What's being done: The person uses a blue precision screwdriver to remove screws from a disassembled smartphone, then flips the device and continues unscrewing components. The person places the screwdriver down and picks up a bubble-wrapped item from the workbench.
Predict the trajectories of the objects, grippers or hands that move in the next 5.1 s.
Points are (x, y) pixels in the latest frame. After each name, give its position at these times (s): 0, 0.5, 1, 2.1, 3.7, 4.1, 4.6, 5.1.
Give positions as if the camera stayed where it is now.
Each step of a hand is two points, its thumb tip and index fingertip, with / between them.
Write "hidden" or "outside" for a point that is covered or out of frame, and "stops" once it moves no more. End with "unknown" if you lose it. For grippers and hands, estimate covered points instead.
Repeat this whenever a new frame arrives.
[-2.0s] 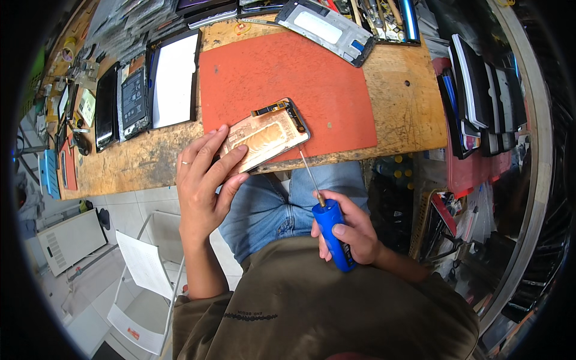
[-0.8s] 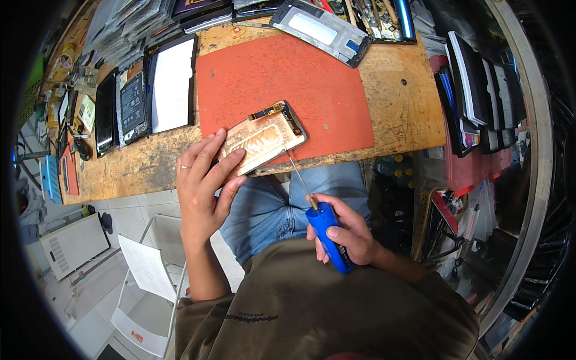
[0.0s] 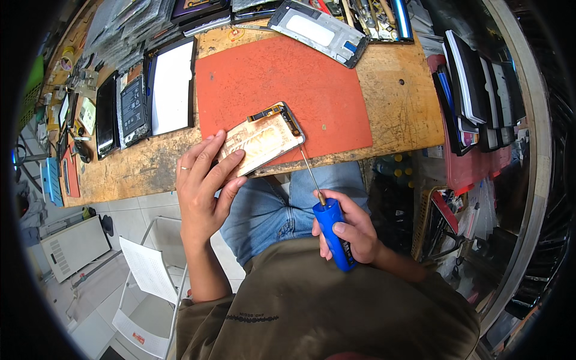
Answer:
blue electric screwdriver tool: (334, 232) (333, 232) (333, 232) (323, 251) (309, 255) (313, 243) (341, 220) (369, 106)
copper-backed phone screen: (259, 139) (259, 139) (259, 139) (254, 147) (254, 147) (255, 143) (181, 122) (141, 151)

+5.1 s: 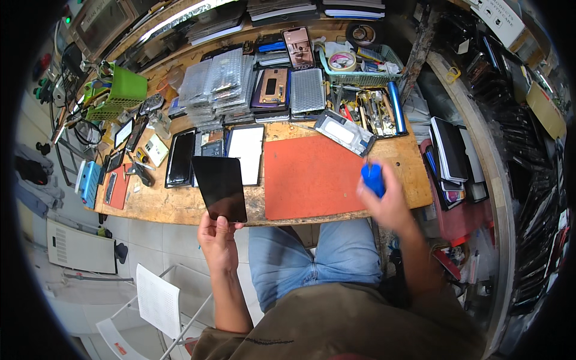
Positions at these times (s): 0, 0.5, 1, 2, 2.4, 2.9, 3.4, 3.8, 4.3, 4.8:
blue electric screwdriver tool: (373, 181) (362, 99) (368, 98) (379, 100) (372, 96) (379, 107) stops
copper-backed phone screen: (220, 189) (217, 203) (238, 191) (240, 165) (244, 162) stops
gray phone midframe: (345, 133) (345, 133) (345, 133) (345, 133) (345, 133) (342, 131) (309, 177) stops
bubble-wrapped phone screen: (307, 91) (307, 91) (307, 91) (307, 91) (307, 91) (307, 91) (307, 91) (307, 91) (316, 93) (268, 99)
left hand: (221, 215)/(222, 205) (210, 232)/(209, 224) (227, 221)/(226, 214) (230, 192)/(233, 177) (246, 193)/(242, 176) (282, 114)/(284, 123) (270, 109)/(270, 91) (292, 111)/(295, 103) (297, 110)/(296, 102) (238, 94)/(283, 75)
right hand: (360, 187)/(366, 164) (355, 88)/(359, 75) (364, 89)/(362, 71) (372, 85)/(383, 77) (365, 95)/(381, 74) (329, 141)/(337, 117) (299, 185)/(302, 144) (324, 105)/(337, 108) (330, 96)/(333, 103) (303, 121)/(307, 113)

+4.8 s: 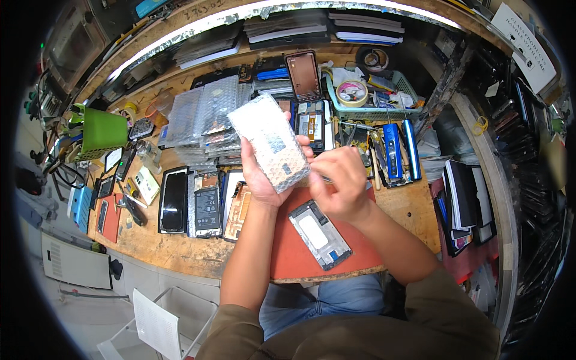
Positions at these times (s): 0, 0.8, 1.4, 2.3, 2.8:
bubble-wrapped phone screen: (269, 143) (272, 141) (278, 145) (283, 159) (278, 157)
left hand: (235, 138)/(287, 114) (261, 147)/(284, 115) (290, 150)/(301, 124) (241, 147)/(284, 122) (226, 153)/(275, 123)
right hand: (311, 175)/(316, 167) (308, 175)/(301, 180) (318, 167)/(309, 168) stops

